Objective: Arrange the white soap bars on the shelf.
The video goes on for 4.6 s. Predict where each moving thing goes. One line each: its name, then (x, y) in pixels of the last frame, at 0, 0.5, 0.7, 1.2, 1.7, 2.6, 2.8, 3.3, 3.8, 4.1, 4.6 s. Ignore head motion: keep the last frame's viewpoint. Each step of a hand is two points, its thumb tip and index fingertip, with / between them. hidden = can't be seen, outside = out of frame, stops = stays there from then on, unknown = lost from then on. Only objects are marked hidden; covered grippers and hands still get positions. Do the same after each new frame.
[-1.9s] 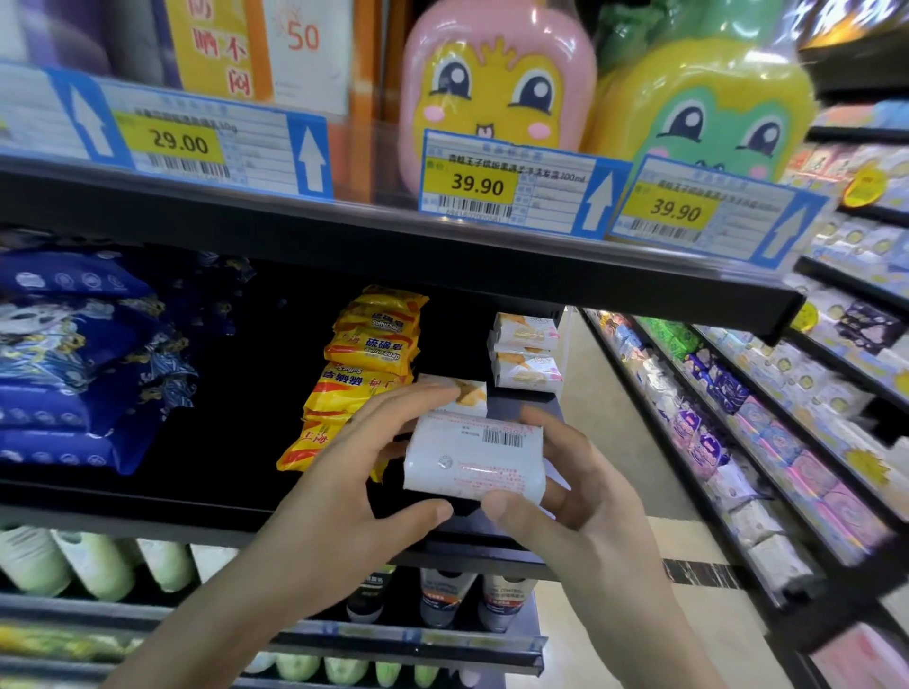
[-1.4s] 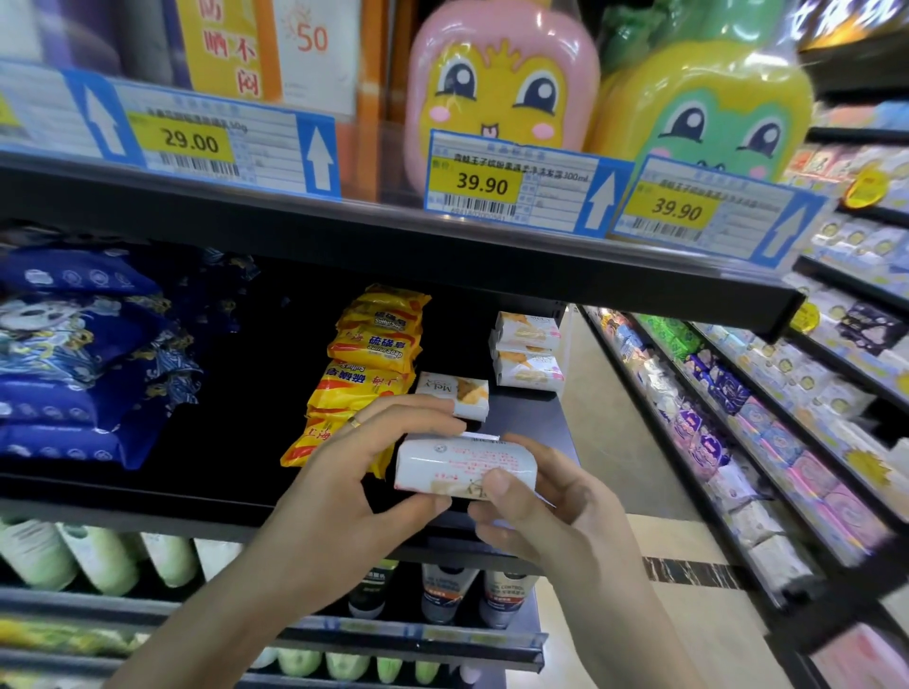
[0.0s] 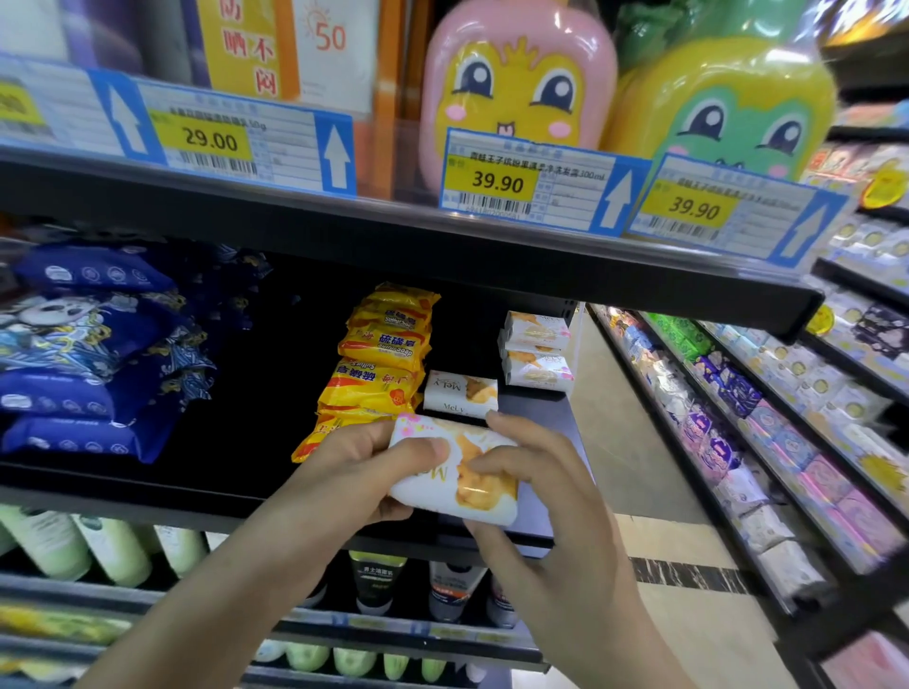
white wrapped soap bar: (454, 469) (490, 462) (493, 449) (470, 462) (406, 447) outside outside outside outside outside outside
white wrapped soap bar: hidden hidden (449, 467) (462, 459) (471, 453) outside outside hidden outside outside outside
left hand: (440, 447)/(458, 441) (444, 435)/(457, 399) (477, 499)/(469, 400) (463, 472)/(459, 424) (392, 456)/(403, 415) outside outside outside outside outside outside
right hand: (473, 512)/(472, 469) (496, 503)/(514, 451) (513, 489)/(518, 451) (539, 478)/(517, 450) (452, 485)/(459, 411) outside outside unknown

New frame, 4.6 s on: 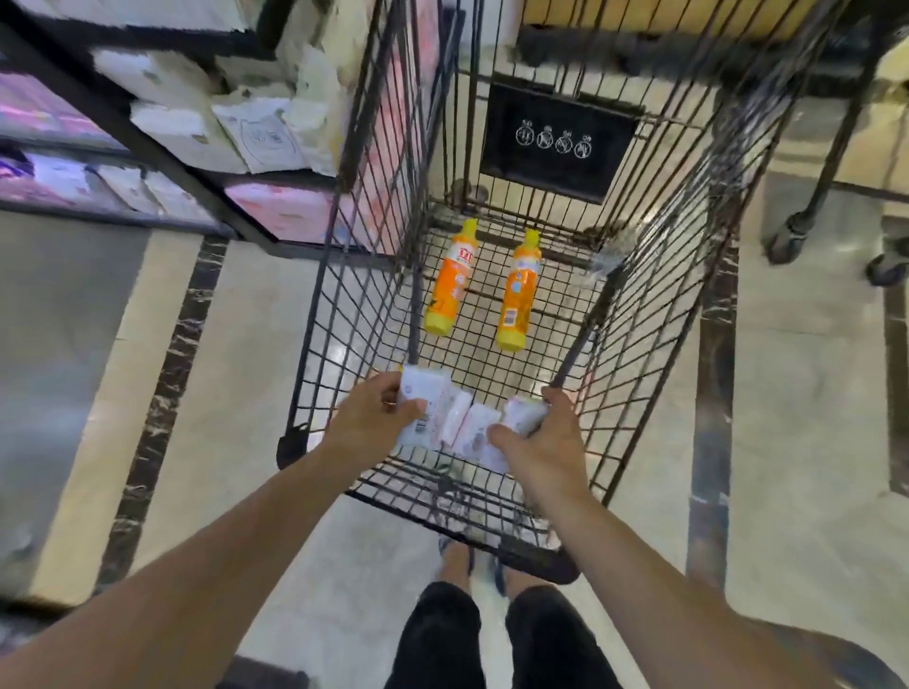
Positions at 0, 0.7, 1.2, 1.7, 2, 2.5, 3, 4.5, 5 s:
white wrapped soap bar: (423, 406) (451, 407) (444, 409) (444, 409) hidden hidden hidden hidden hidden
white wrapped soap bar: (520, 419) (487, 419) (480, 430) (480, 430) hidden hidden hidden hidden hidden
left hand: (419, 399)/(419, 385) (439, 395)/(443, 394) (427, 382)/(435, 376) (19, 563)/(40, 530) unknown
right hand: (493, 429)/(542, 384) (463, 416)/(508, 407) (478, 396)/(508, 387) (377, 504)/(337, 523) unknown

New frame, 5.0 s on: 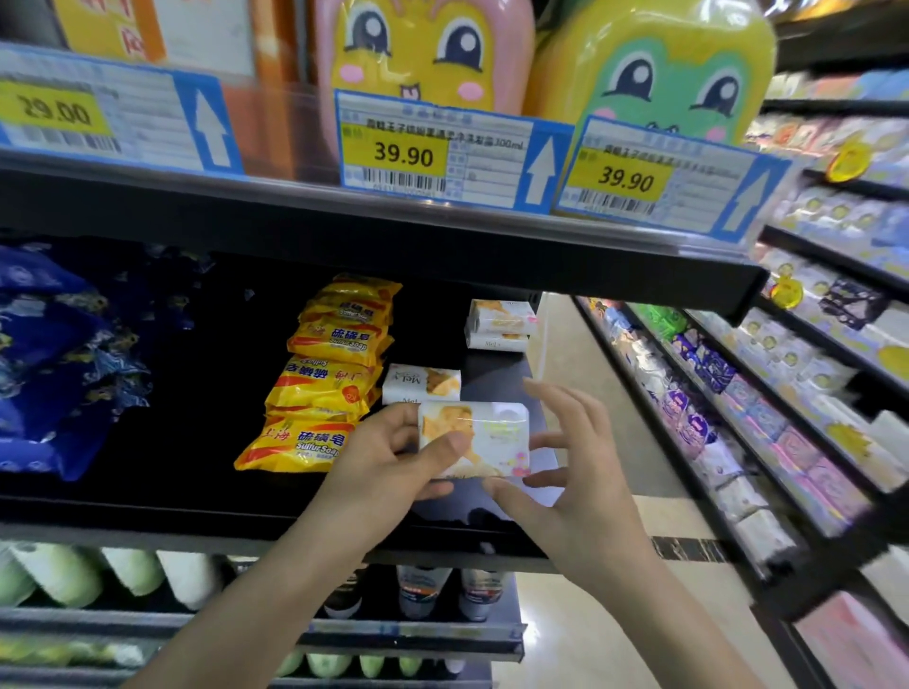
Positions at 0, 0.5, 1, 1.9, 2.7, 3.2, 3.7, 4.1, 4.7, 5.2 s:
white wrapped soap bar: (474, 439) (469, 456) (476, 465) (460, 474) (481, 460) (487, 478) (485, 473) (471, 473) (434, 354) (425, 364)
left hand: (460, 434)/(455, 418) (457, 471)/(445, 430) (461, 500)/(446, 426) (449, 449)/(461, 441) (456, 487)/(465, 437) (455, 511)/(474, 433) (427, 430)/(446, 424) (442, 456)/(445, 441) (452, 486)/(454, 435) (441, 502)/(433, 475)
right hand: (486, 482)/(519, 390) (529, 409)/(480, 439) (505, 446)/(484, 447) (480, 509)/(492, 413) (540, 403)/(475, 446) (501, 450)/(478, 446) (504, 464)/(494, 435) (471, 514)/(478, 441) (435, 377)/(431, 335) (499, 332)/(503, 318)

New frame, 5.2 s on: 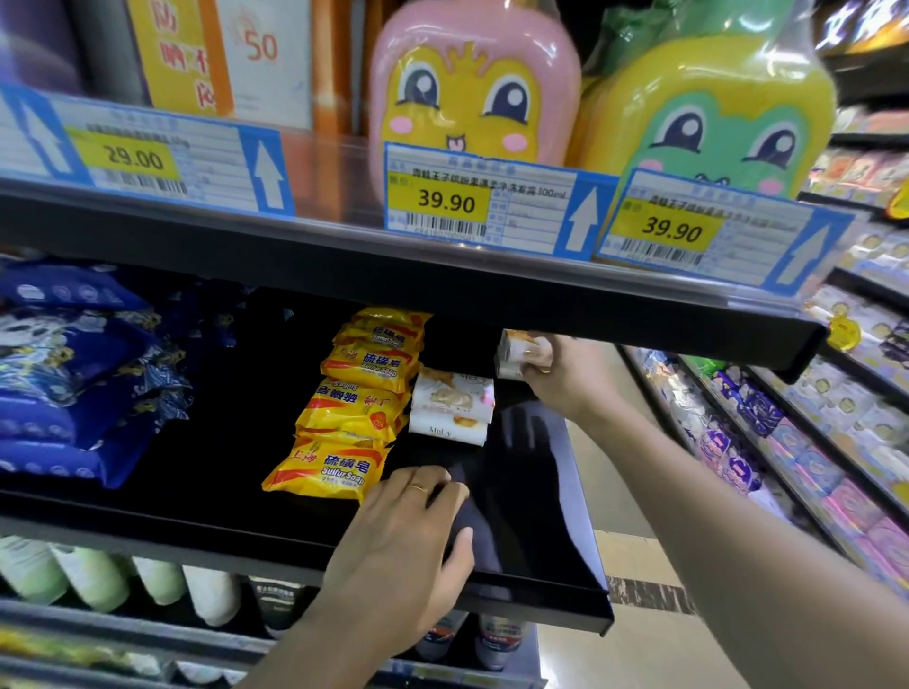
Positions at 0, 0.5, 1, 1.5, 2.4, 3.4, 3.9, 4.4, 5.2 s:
white wrapped soap bar: (527, 349) (527, 352) (535, 357) (512, 473) (486, 489) (474, 506) (476, 499) (490, 490) (490, 503)
left hand: (463, 539)/(456, 509) (459, 541)/(451, 510) (463, 541)/(457, 506) (483, 443)/(476, 437) (475, 507)/(478, 461) (450, 463)/(462, 475) (464, 491)/(473, 466) (477, 523)/(475, 465) (474, 547)/(466, 440)
right hand: (530, 364)/(534, 349) (533, 372)/(544, 360) (537, 370)/(555, 363) (504, 514)/(514, 435) (529, 451)/(488, 482) (501, 532)/(503, 477) (501, 535)/(532, 441) (544, 454)/(494, 482) (508, 499)/(504, 469)

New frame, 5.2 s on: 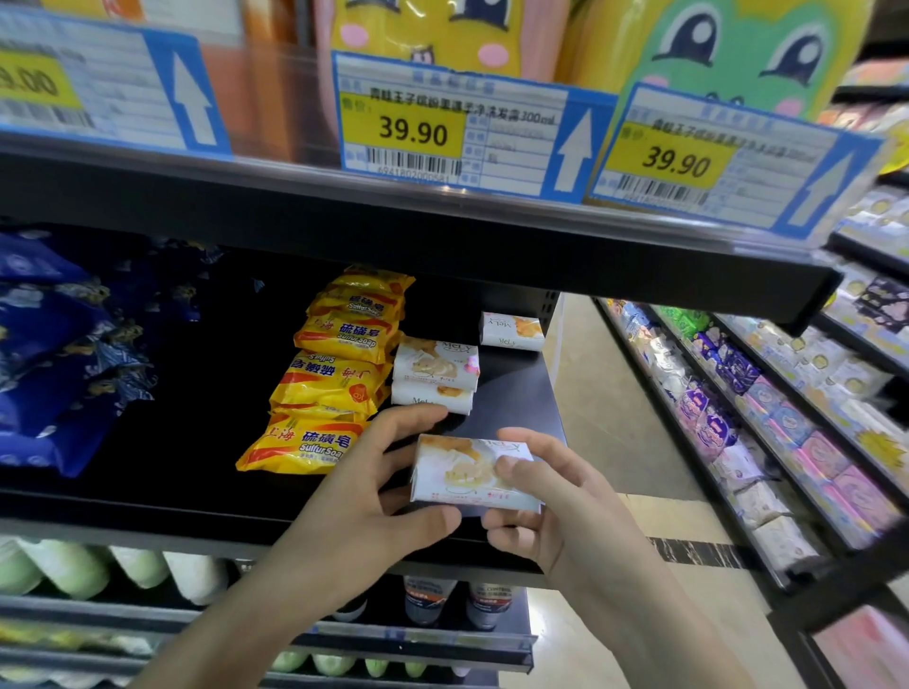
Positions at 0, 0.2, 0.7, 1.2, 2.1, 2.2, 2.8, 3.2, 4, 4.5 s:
white wrapped soap bar: (476, 475) (478, 471) (459, 476) (444, 435) (432, 424) stops
white wrapped soap bar: (511, 332) (511, 332) (511, 332) (511, 332) (511, 332) (511, 332) (506, 332) (499, 336) (499, 405) (460, 434)
left hand: (461, 520)/(449, 411) (448, 464)/(430, 397) (459, 454)/(455, 455) (400, 457)/(390, 410) (441, 462)/(444, 428) (441, 471)/(443, 435) (433, 475)/(442, 436) (429, 471)/(444, 436) (431, 394)/(428, 381) (433, 432)/(435, 417)
right hand: (494, 470)/(489, 439) (498, 481)/(498, 434) (468, 530)/(487, 442) (458, 468)/(460, 408) (520, 366)/(520, 333) (519, 357)/(523, 318) (514, 362)/(514, 325) (518, 357)/(515, 338) (500, 451)/(511, 399) (468, 491)/(506, 380)

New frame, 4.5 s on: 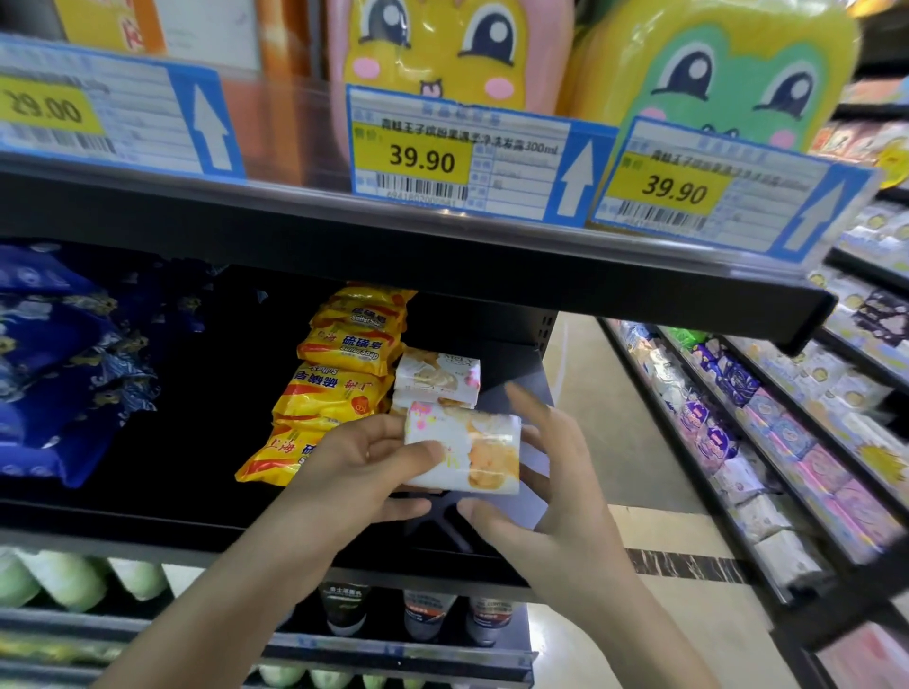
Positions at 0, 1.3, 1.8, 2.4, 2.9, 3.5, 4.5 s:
white wrapped soap bar: (463, 449) (460, 483) (459, 475) (457, 486) (462, 495) (452, 491) (503, 338)
left hand: (434, 444)/(437, 429) (404, 416)/(423, 433) (444, 480)/(446, 437) (438, 516)/(440, 456) (423, 529)/(437, 446) (425, 479)/(419, 436) (454, 394)/(461, 337)
right hand: (469, 505)/(507, 394) (487, 497)/(482, 452) (478, 512)/(496, 426) (525, 427)/(459, 450) (485, 475)/(470, 456) (467, 510)/(473, 464) (506, 358)/(504, 323)

